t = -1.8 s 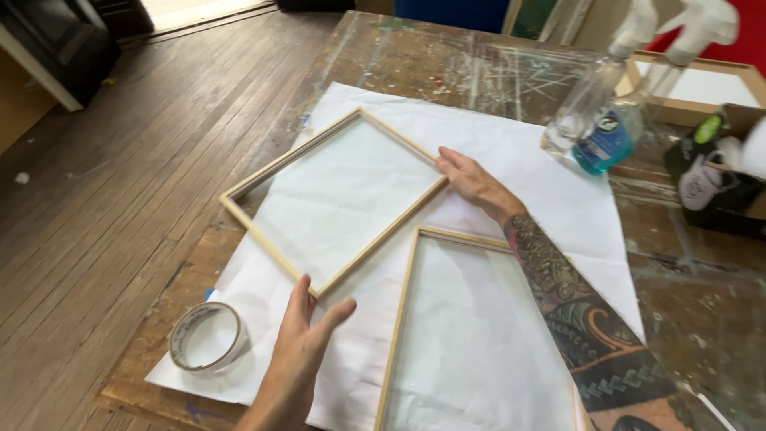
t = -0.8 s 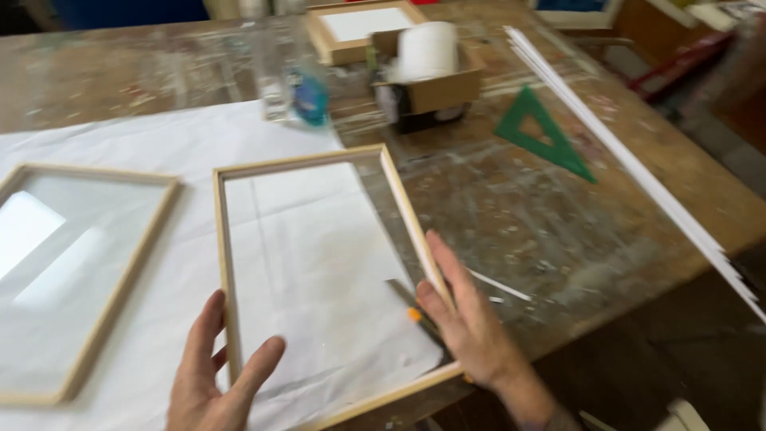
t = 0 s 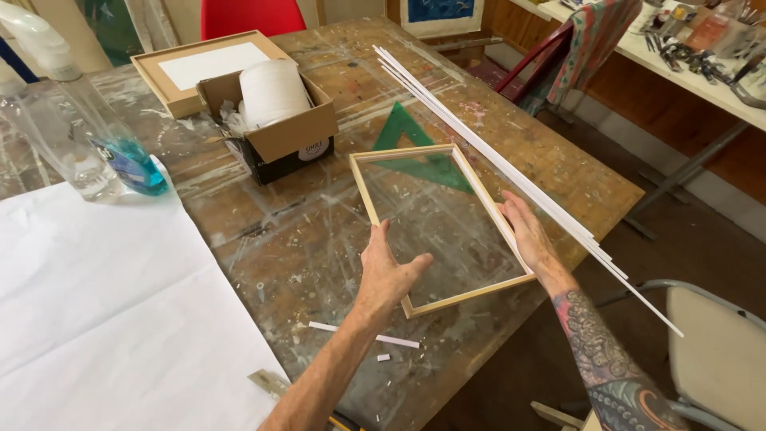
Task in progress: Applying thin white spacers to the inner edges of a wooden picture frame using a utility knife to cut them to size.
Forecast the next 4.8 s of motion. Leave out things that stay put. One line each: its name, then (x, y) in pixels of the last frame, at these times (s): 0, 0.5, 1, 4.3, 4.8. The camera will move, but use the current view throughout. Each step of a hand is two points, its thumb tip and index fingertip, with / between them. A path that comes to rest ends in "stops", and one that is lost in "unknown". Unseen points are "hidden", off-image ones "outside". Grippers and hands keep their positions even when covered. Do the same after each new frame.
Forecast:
wooden picture frame with glass: (439, 225) (437, 230) (400, 252) hidden hidden
left hand: (427, 256)/(386, 222) (428, 263)/(384, 231) outside outside outside
right hand: (509, 203)/(501, 192) (503, 207)/(495, 198) (294, 260)/(289, 247) unknown

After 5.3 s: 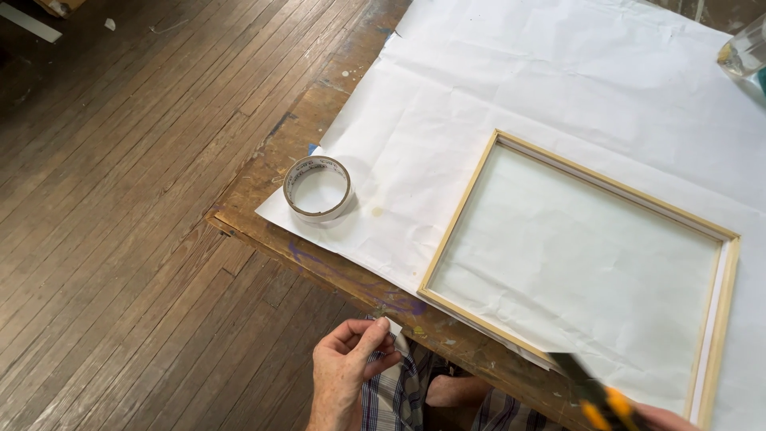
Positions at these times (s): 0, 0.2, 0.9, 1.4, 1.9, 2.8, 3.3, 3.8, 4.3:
yellow and black utility knife: hidden (526, 392) (452, 355) (442, 357) (444, 357) (446, 357) (453, 360) (462, 367) (485, 390)
left hand: (386, 320)/(386, 332) (386, 319)/(383, 333) (388, 330)/(373, 324) (394, 331)/(370, 324) (394, 331)/(368, 324) (397, 335)/(369, 325) (394, 338)/(368, 324) (393, 338)/(367, 323) (400, 345)/(389, 329)

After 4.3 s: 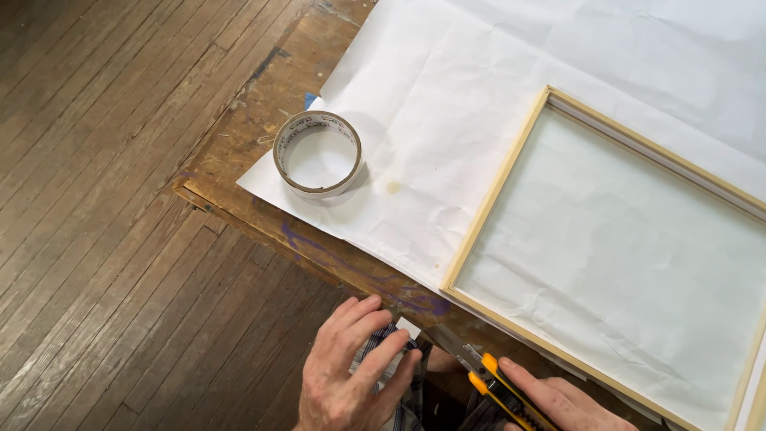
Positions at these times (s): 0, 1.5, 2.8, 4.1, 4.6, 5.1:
yellow and black utility knife: (500, 388) (489, 382) outside outside stops
left hand: (416, 352)/(404, 336) (421, 352)/(409, 325) (484, 368)/(485, 366) (568, 385)/(577, 379) (573, 395)/(578, 381) (572, 391)/(583, 382)
right hand: outside/(499, 357) (497, 423)/(486, 348) outside (626, 411)/(648, 408) (627, 407)/(644, 405) (634, 411)/(649, 404)

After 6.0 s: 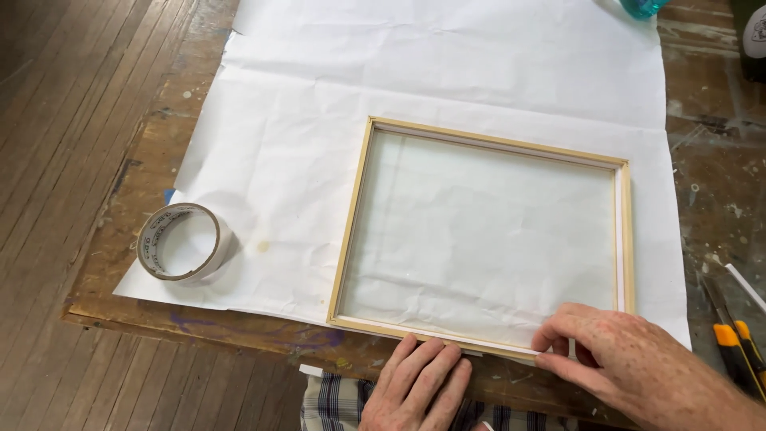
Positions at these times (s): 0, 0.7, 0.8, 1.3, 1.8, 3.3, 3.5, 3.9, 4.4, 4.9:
thin white spacer strip: (473, 341) (476, 348) (479, 347) (519, 360) (540, 381) (530, 362) stops
left hand: (491, 428)/(471, 363) outside/(471, 367) outside/(471, 367) (405, 399)/(396, 369) (414, 405)/(409, 368) unknown
right hand: (539, 358)/(544, 364) (559, 367)/(561, 364) (571, 366)/(572, 366) (572, 364)/(567, 367) (559, 391)/(557, 374) outside (563, 428)/outside (542, 368)/(544, 378) stops

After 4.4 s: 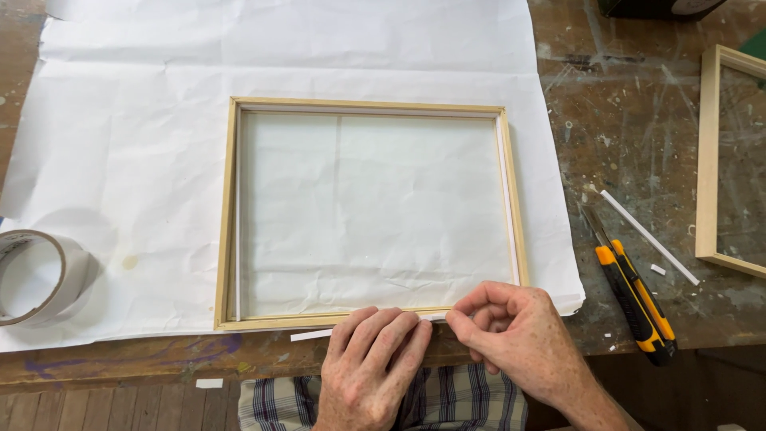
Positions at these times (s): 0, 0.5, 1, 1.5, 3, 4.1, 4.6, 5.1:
thin white spacer strip: (436, 316) (437, 317) (433, 316) (434, 316) (432, 320) (443, 315) (441, 316) (453, 320)
right hand: (447, 318)/(456, 330) (447, 318)/(457, 332) (447, 320)/(457, 331) (447, 318)/(459, 329) (433, 314)/(452, 318) (448, 314)/(467, 320) (444, 315)/(465, 323) (489, 304)/(497, 308)

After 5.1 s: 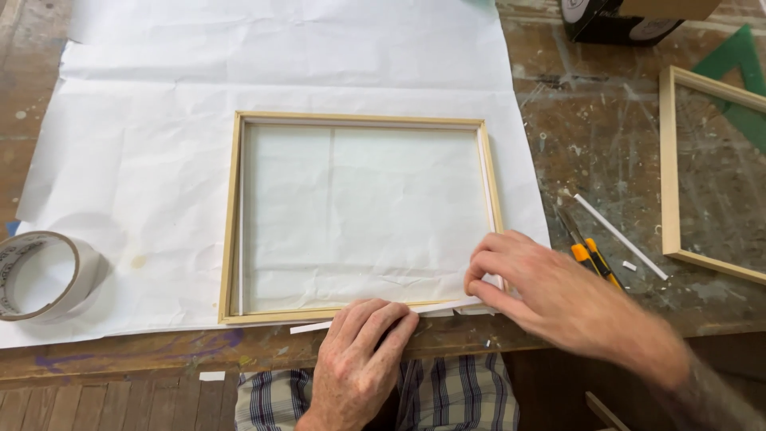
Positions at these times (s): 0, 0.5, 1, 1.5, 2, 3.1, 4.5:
thin white spacer strip: (433, 308) (455, 329) (432, 314) (432, 313) (433, 314) (438, 313) (430, 305)
left hand: (402, 323)/(413, 316) (406, 382)/(416, 353) (401, 408)/(410, 374) (403, 414)/(411, 375) (406, 412)/(413, 374) (413, 420)/(419, 377) (387, 395)/(400, 369)
right hand: (466, 293)/(475, 299) (470, 341)/(445, 323) (412, 381)/(419, 369) (419, 388)/(411, 368) (423, 389)/(412, 368) (420, 391)/(414, 385) (488, 410)/(494, 422)

